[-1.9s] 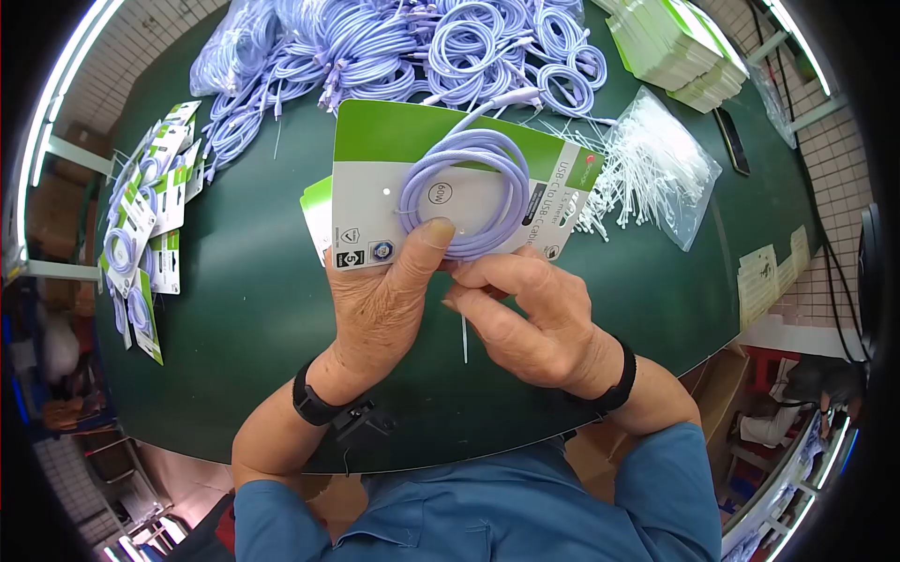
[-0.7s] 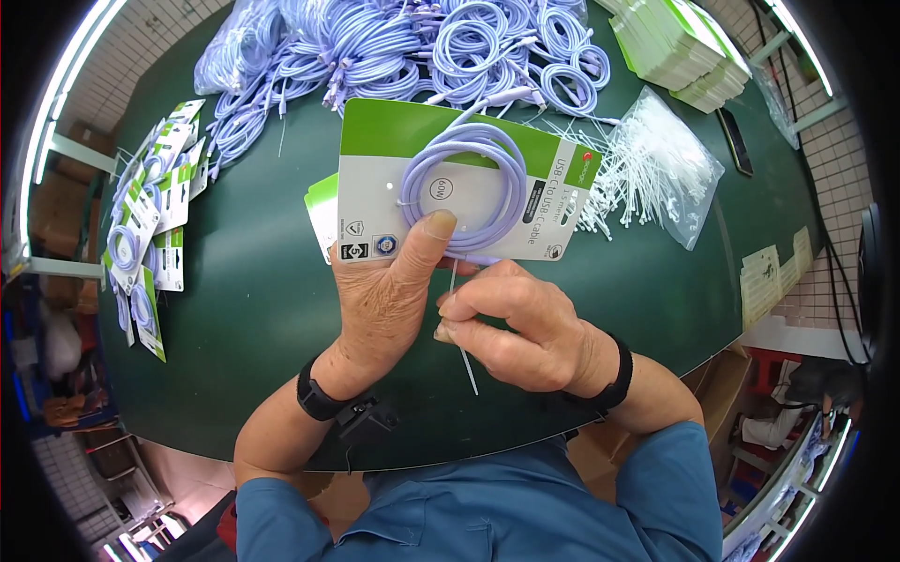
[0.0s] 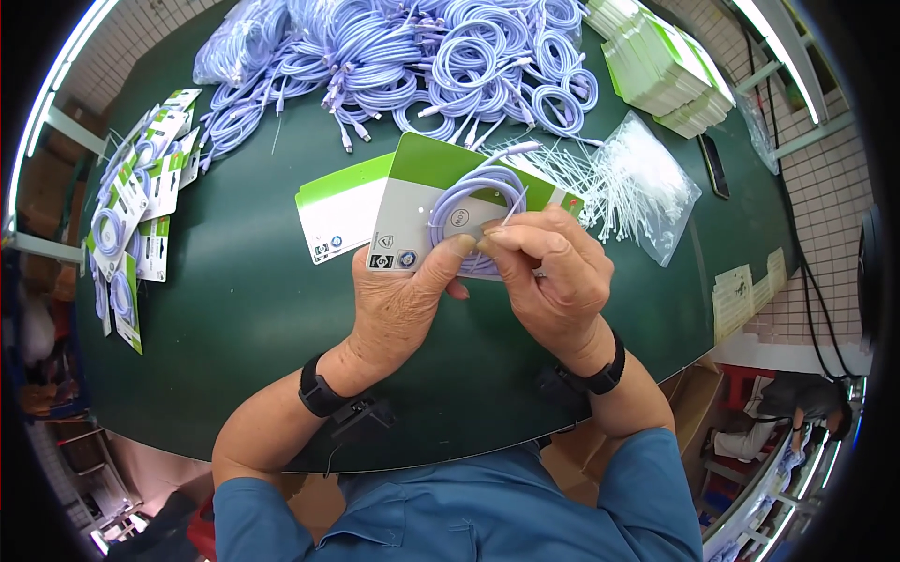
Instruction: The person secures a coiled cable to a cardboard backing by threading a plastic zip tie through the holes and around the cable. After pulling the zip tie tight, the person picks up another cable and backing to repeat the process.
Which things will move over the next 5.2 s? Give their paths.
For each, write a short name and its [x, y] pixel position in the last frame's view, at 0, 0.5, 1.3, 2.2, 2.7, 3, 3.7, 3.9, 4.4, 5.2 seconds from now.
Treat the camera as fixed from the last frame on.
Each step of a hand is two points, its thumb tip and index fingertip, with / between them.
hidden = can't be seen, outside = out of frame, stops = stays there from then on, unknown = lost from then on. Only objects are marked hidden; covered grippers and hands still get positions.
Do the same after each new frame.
green and white cardboard backing card: [467, 208] [469, 205] [461, 195] [471, 209] [466, 199] [482, 213] [504, 251] [496, 262] [496, 254] [463, 213]
coiled lavender USB cable: [478, 218] [484, 219] [478, 213] [485, 219] [481, 212] [480, 225] [499, 260] [498, 280] [493, 273] [447, 225]
white plastic zip tie: [485, 236] [479, 270] [480, 298] [466, 285] [464, 278] [464, 283] [472, 308] hidden hidden hidden
left hand: [465, 236]/[459, 220] [468, 240]/[464, 223] [459, 237]/[453, 207] [465, 248]/[464, 228] [459, 238]/[459, 216] [453, 242]/[454, 210] [475, 274]/[471, 233] [470, 291]/[463, 242] [485, 279]/[476, 235] [454, 239]/[441, 198]
right hand: [491, 237]/[502, 232] [494, 270]/[483, 255] [491, 283]/[488, 284] [487, 281]/[475, 276] [486, 262]/[488, 257] [572, 176]/[570, 160] [525, 274]/[494, 251] [481, 253]/[477, 229] [485, 238]/[492, 228] [559, 202]/[537, 199]

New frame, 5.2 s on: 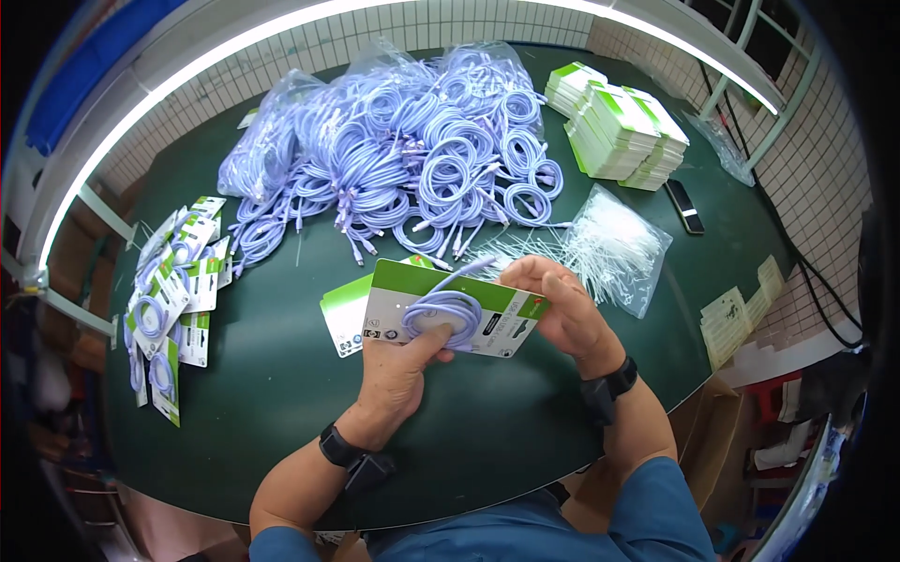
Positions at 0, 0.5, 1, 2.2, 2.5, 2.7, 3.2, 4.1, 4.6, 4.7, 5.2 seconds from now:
green and white cardboard backing card: [453, 308] [447, 323] [456, 342] [452, 343] [451, 340] [453, 349] [474, 364] [476, 363] [484, 376] [489, 379] [493, 380]
coiled lavender USB cable: [443, 318] [433, 327] [444, 350] [447, 349] [448, 347] [446, 354] [468, 369] [466, 369] [476, 380] [480, 383] [481, 386]
white plastic zip tie: hidden hidden hidden [444, 319] [445, 316] [441, 323] [457, 338] [464, 338] [470, 347] [474, 350] [478, 352]
white plastic zip tie: hidden hidden hidden hidden hidden hidden hidden [493, 289] [531, 251] [530, 250] [505, 303]
left hand: [449, 328]/[437, 296] [397, 324]/[369, 270] [427, 348]/[442, 310] [416, 347]/[429, 338] [417, 345]/[430, 336] [422, 353]/[427, 347] [441, 369]/[450, 360] [436, 367]/[448, 359] [444, 377]/[454, 375] [450, 380]/[458, 378] [451, 382]/[460, 379]
right hand: [523, 288]/[509, 287] [491, 309]/[493, 297] [475, 334]/[474, 305] [472, 343]/[478, 335] [475, 338]/[478, 328] [508, 291]/[512, 278] [511, 288]/[519, 288] [514, 288]/[513, 285] [522, 269]/[516, 265] [530, 260]/[524, 252] [503, 285]/[500, 279]

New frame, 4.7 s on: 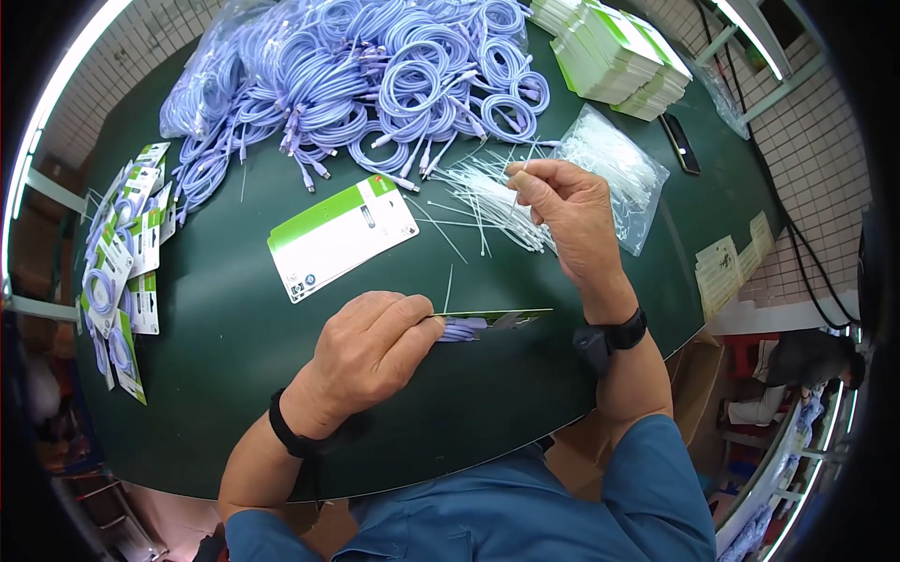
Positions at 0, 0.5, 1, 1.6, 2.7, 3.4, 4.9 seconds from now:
green and white cardboard backing card: [468, 323] [473, 325] [463, 320] [463, 316] [463, 318] [462, 318] [444, 323]
coiled lavender USB cable: [457, 329] [459, 333] [452, 325] [454, 323] [454, 324] [455, 326] [434, 324]
white plastic zip tie: [515, 169] [485, 230] [469, 239] [445, 262] [446, 303] [449, 333] [435, 276]
left hand: [421, 325]/[431, 324] [423, 327]/[433, 326] [420, 322]/[425, 319] [422, 330]/[429, 315] [424, 323]/[425, 321] [423, 326]/[428, 323] [414, 311]/[416, 294]
right hand: [515, 180]/[508, 171] [482, 208]/[479, 202] [464, 239]/[455, 237] [436, 243]/[437, 246] [439, 292]/[433, 292] [437, 272]/[425, 283] [425, 281]/[430, 273]

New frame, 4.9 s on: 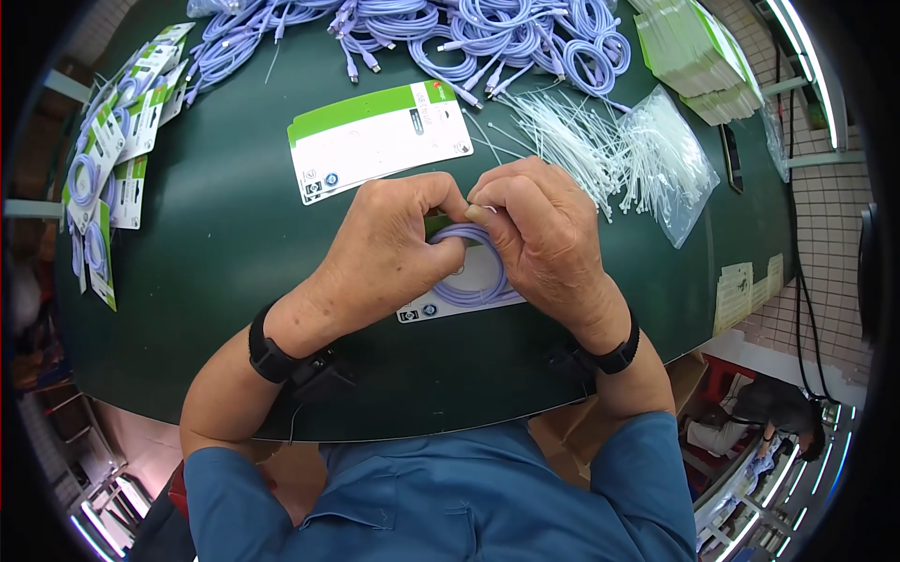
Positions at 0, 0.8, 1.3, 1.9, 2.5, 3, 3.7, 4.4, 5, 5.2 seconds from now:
white plastic zip tie: [488, 209] [486, 218] [485, 217] [487, 200] [505, 273] [502, 256] [506, 250] [503, 241] stops
left hand: [448, 244]/[455, 225] [457, 255]/[465, 238] [460, 257]/[468, 240] [456, 248]/[463, 233] [460, 241]/[482, 222] [448, 238]/[480, 213] stops
right hand: [473, 212]/[484, 204] [481, 200]/[490, 196] [481, 193]/[487, 192] [475, 205]/[469, 181] [505, 269]/[482, 251] [511, 272]/[498, 264] [505, 270]/[516, 279] [503, 260]/[507, 269] [504, 274]/[494, 274] [503, 274]/[489, 268]

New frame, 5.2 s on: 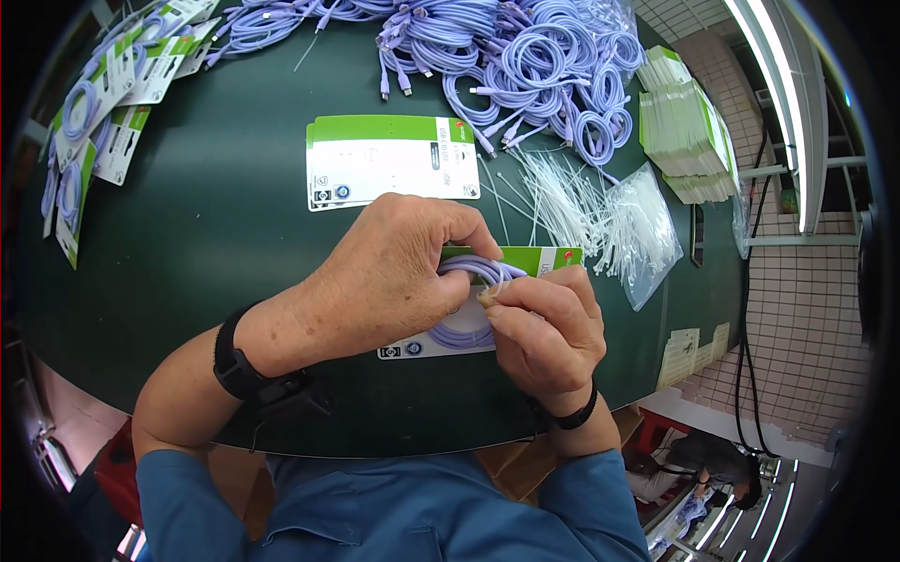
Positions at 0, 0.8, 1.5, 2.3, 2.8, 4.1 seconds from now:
green and white cardboard backing card: [478, 301] [490, 303] [495, 301] [492, 319] [493, 318] [491, 202]
coiled lavender USB cable: [470, 302] [467, 303] [466, 301] [466, 322] [469, 317] [460, 231]
white plastic zip tie: [498, 284] [486, 278] [476, 271] [480, 261] [480, 252] hidden
left hand: [455, 273]/[482, 257] [451, 268]/[485, 255] [452, 264]/[483, 247] [439, 294]/[480, 279] [432, 298]/[494, 285] [446, 212]/[450, 132]
right hand: [493, 313]/[491, 308] [610, 232]/[621, 224] [524, 277]/[477, 247] [473, 268]/[487, 258] [498, 241]/[503, 242] [491, 241]/[480, 195]

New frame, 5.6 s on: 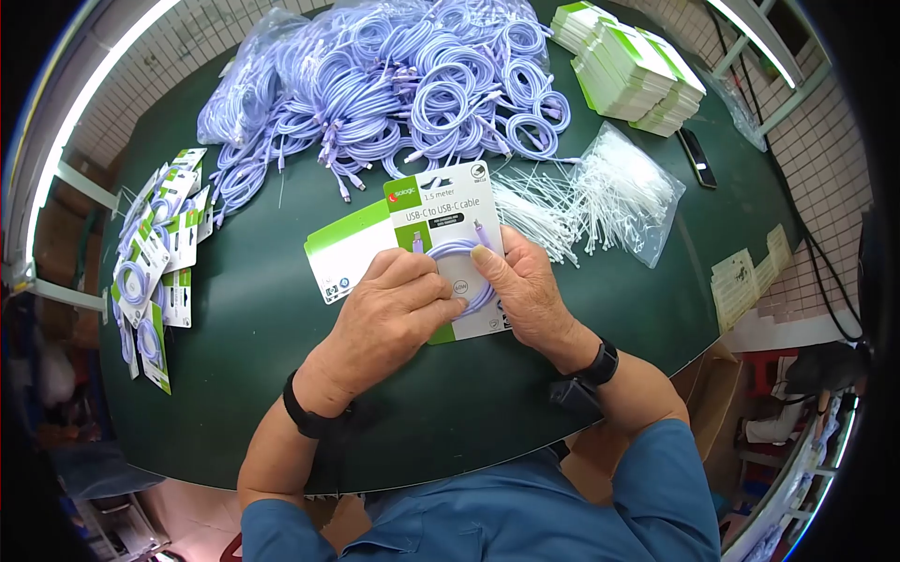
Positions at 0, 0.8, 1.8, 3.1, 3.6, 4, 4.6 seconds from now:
green and white cardboard backing card: [451, 253] [453, 253] [466, 248] [437, 280] [413, 260] [333, 217] [376, 238]
coiled lavender USB cable: [456, 277] [457, 278] [457, 276] [443, 278] [419, 273] [350, 223] hidden
left hand: [440, 327]/[459, 304] [466, 321]/[464, 305] [448, 282]/[445, 262] [429, 271]/[413, 239] [402, 266]/[393, 236] [336, 246]/[328, 211] [377, 255]/[366, 221]
right hand: [470, 250]/[455, 239] [475, 248]/[460, 232] [485, 235]/[482, 202] [455, 291]/[453, 249] [497, 237]/[497, 213] [478, 254]/[484, 239] [468, 244]/[478, 238]

